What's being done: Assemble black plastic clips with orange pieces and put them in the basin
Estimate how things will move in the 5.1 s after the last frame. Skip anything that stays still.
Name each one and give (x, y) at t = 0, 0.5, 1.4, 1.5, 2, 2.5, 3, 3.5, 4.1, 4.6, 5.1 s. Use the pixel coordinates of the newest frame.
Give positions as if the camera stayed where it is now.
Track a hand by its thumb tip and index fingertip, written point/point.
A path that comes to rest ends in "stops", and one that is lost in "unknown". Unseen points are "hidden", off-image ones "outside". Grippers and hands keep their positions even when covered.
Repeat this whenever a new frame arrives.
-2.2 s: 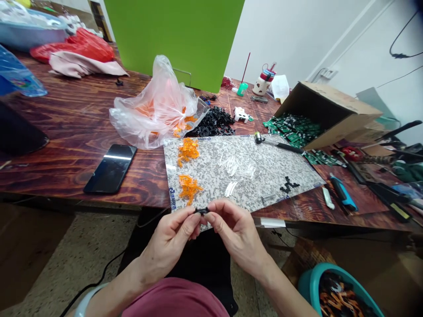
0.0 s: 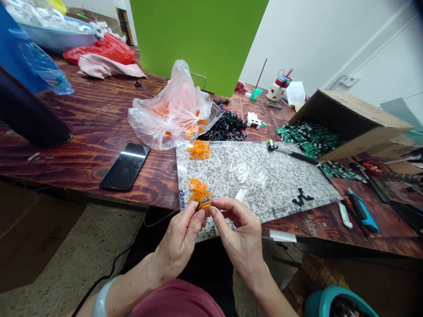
black plastic clip: (203, 203) (204, 211) (208, 220) (209, 219) (317, 251) hidden hidden hidden hidden hidden hidden
orange plastic piece: (206, 205) (205, 216) (207, 224) (208, 224) (319, 246) hidden hidden hidden hidden hidden hidden
black plastic clip: (298, 202) (298, 202) (298, 202) (298, 202) (298, 202) (298, 202) (301, 196) (233, 217) (218, 210) stops
small white plastic pin: hidden hidden hidden hidden hidden hidden hidden hidden (257, 186) (214, 220) (212, 224)
left hand: (202, 213)/(205, 221) (200, 220)/(208, 223) (203, 229)/(210, 235) (203, 228)/(212, 233) (217, 220)/(227, 210) (220, 223)/(227, 219) (213, 217)/(223, 217) (232, 219)/(234, 235) (217, 212)/(221, 229) (211, 213)/(211, 230) (213, 216)/(216, 232)
right hand: (215, 212)/(212, 205) (212, 219)/(208, 204) (216, 224)/(210, 225) (217, 226)/(212, 221) (327, 255)/(324, 250) (370, 261)/(363, 259) (303, 192)/(298, 194) (250, 210)/(240, 212) (259, 188)/(258, 194) (221, 226)/(219, 232) (217, 227)/(217, 235)

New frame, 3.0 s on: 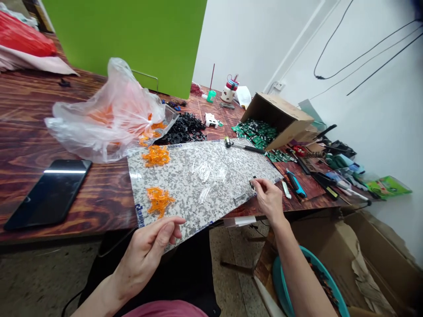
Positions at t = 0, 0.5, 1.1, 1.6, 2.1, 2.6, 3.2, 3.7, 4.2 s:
black plastic clip: (252, 184) (193, 220) (178, 218) (175, 217) (175, 220) (173, 221) (176, 231) (172, 227) (170, 222)
small white plastic pin: hidden hidden (218, 183) (174, 229) (172, 234) (171, 231) (185, 230) (172, 228) hidden
left hand: (173, 226)/(185, 222) (191, 223)/(196, 237) (176, 220)/(184, 236) (170, 223)/(172, 241) (172, 225)/(178, 240) (169, 222)/(174, 236) (176, 238)/(171, 261) (168, 224)/(172, 243) (167, 225)/(172, 242)
right hand: (253, 181)/(251, 183) (205, 210)/(198, 213) (219, 185)/(220, 190) (180, 233)/(179, 240) (177, 235)/(178, 244) (177, 232)/(179, 232) (185, 235)/(181, 232) (177, 237)/(185, 222) (176, 231)/(177, 218)

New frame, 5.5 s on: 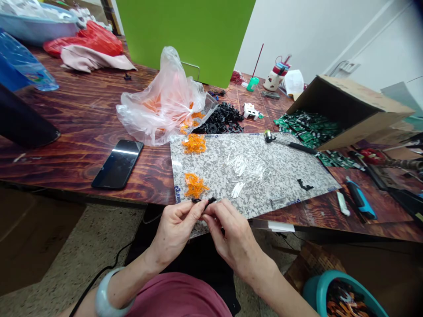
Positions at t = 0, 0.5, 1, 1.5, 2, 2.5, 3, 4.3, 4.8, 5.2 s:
black plastic clip: (204, 203) (206, 205) (205, 220) (208, 213) (205, 207) (205, 212) (202, 209) (193, 201) (196, 201) (197, 201)
orange plastic piece: hidden hidden hidden hidden hidden hidden hidden (212, 186) (218, 205) (218, 209)
small white plastic pin: hidden hidden (215, 221) (208, 215) (207, 212) hidden hidden hidden hidden hidden
left hand: (205, 206)/(210, 220) (207, 209)/(208, 223) (211, 226)/(204, 249) (206, 210)/(209, 222) (203, 208)/(202, 229) (207, 220)/(208, 235) (199, 216)/(204, 231) (183, 195)/(194, 214) (185, 194)/(197, 213) (185, 194)/(198, 213)
right hand: (208, 216)/(204, 222) (212, 212)/(215, 219) (209, 228)/(221, 222) (213, 227)/(215, 210) (211, 218)/(215, 216) (213, 211)/(209, 205) (206, 213)/(206, 217) (211, 188)/(213, 186) (228, 203)/(227, 202) (224, 207)/(225, 207)

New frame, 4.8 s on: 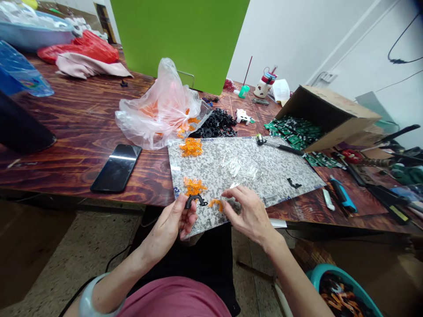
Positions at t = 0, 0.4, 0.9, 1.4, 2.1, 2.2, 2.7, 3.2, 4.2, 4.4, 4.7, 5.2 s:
black plastic clip: (196, 200) (197, 200) (202, 203) (201, 206) (202, 206) (202, 207) (205, 218) (209, 218) hidden hidden hidden hidden
orange plastic piece: (215, 203) (216, 208) (205, 207) (205, 207) (204, 210) (204, 211) (205, 222) (209, 222) hidden hidden hidden hidden
left hand: (186, 193)/(197, 211) (186, 193)/(198, 211) (198, 209)/(204, 220) (203, 215)/(204, 224) (201, 215)/(204, 225) (200, 216)/(203, 228) (199, 227)/(201, 242) (204, 225)/(206, 237) (213, 221)/(221, 221) (214, 220)/(221, 222) (213, 219)/(220, 224) (211, 221)/(217, 230)
right hand: (225, 201)/(224, 200) (221, 206)/(222, 206) (212, 209)/(210, 205) (212, 211)/(210, 208) (211, 214)/(210, 211) (210, 216)/(211, 210) (208, 227)/(207, 223) (213, 227)/(210, 223) (352, 293)/(358, 307) (357, 279)/(357, 286) (262, 192)/(257, 190) (206, 188)/(205, 187)

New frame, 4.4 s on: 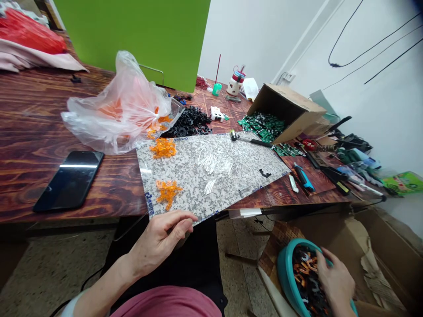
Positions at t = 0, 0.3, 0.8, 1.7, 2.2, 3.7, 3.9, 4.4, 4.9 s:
black plastic clip: (265, 173) (265, 173) (265, 173) (265, 171) (188, 205) (170, 200) (170, 197) (173, 199) (177, 199)
small white plastic pin: hidden hidden hidden hidden hidden (191, 180) (179, 198) (174, 208) (177, 210)
left hand: (188, 221)/(197, 222) (187, 221)/(195, 224) (185, 223)/(192, 231) (187, 222)/(193, 226) (185, 209)/(192, 223) (169, 202)/(181, 198) (170, 203)/(179, 217) (171, 205)/(175, 221) (176, 206)/(182, 221)
right hand: (317, 247)/(317, 253) (235, 186)/(231, 184) (180, 190)/(180, 189) (259, 168)/(262, 170) (201, 200)/(194, 197) (195, 180)/(193, 179) (185, 206)/(182, 209) (179, 210)/(175, 216) (181, 211)/(178, 220)

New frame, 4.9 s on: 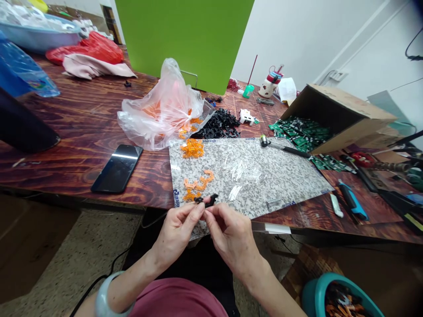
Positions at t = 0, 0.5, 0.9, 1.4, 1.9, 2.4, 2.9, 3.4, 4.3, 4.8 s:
black plastic clip: (207, 202) (209, 207) (207, 207) (205, 212) (205, 225) (206, 220) (207, 220) (203, 221) (205, 200) (206, 212)
small white plastic pin: (204, 211) (203, 215) (203, 218) (208, 223) (214, 228) (206, 224) (207, 224) (207, 226) hidden hidden
left hand: (203, 207)/(207, 223) (205, 212)/(212, 226) (204, 210)/(211, 219) (205, 216)/(205, 233) (207, 228)/(199, 251) (205, 219)/(206, 235) (204, 217)/(205, 230) (203, 221)/(194, 242) (207, 213)/(215, 216) (204, 219)/(208, 232)
right hand: (207, 214)/(205, 222) (209, 219)/(207, 230) (208, 223)/(209, 227) (213, 220)/(216, 222) (208, 236)/(215, 234) (213, 232)/(219, 227) (210, 234)/(215, 220) (206, 230)/(213, 240) (205, 220)/(203, 224) (213, 213)/(210, 215)

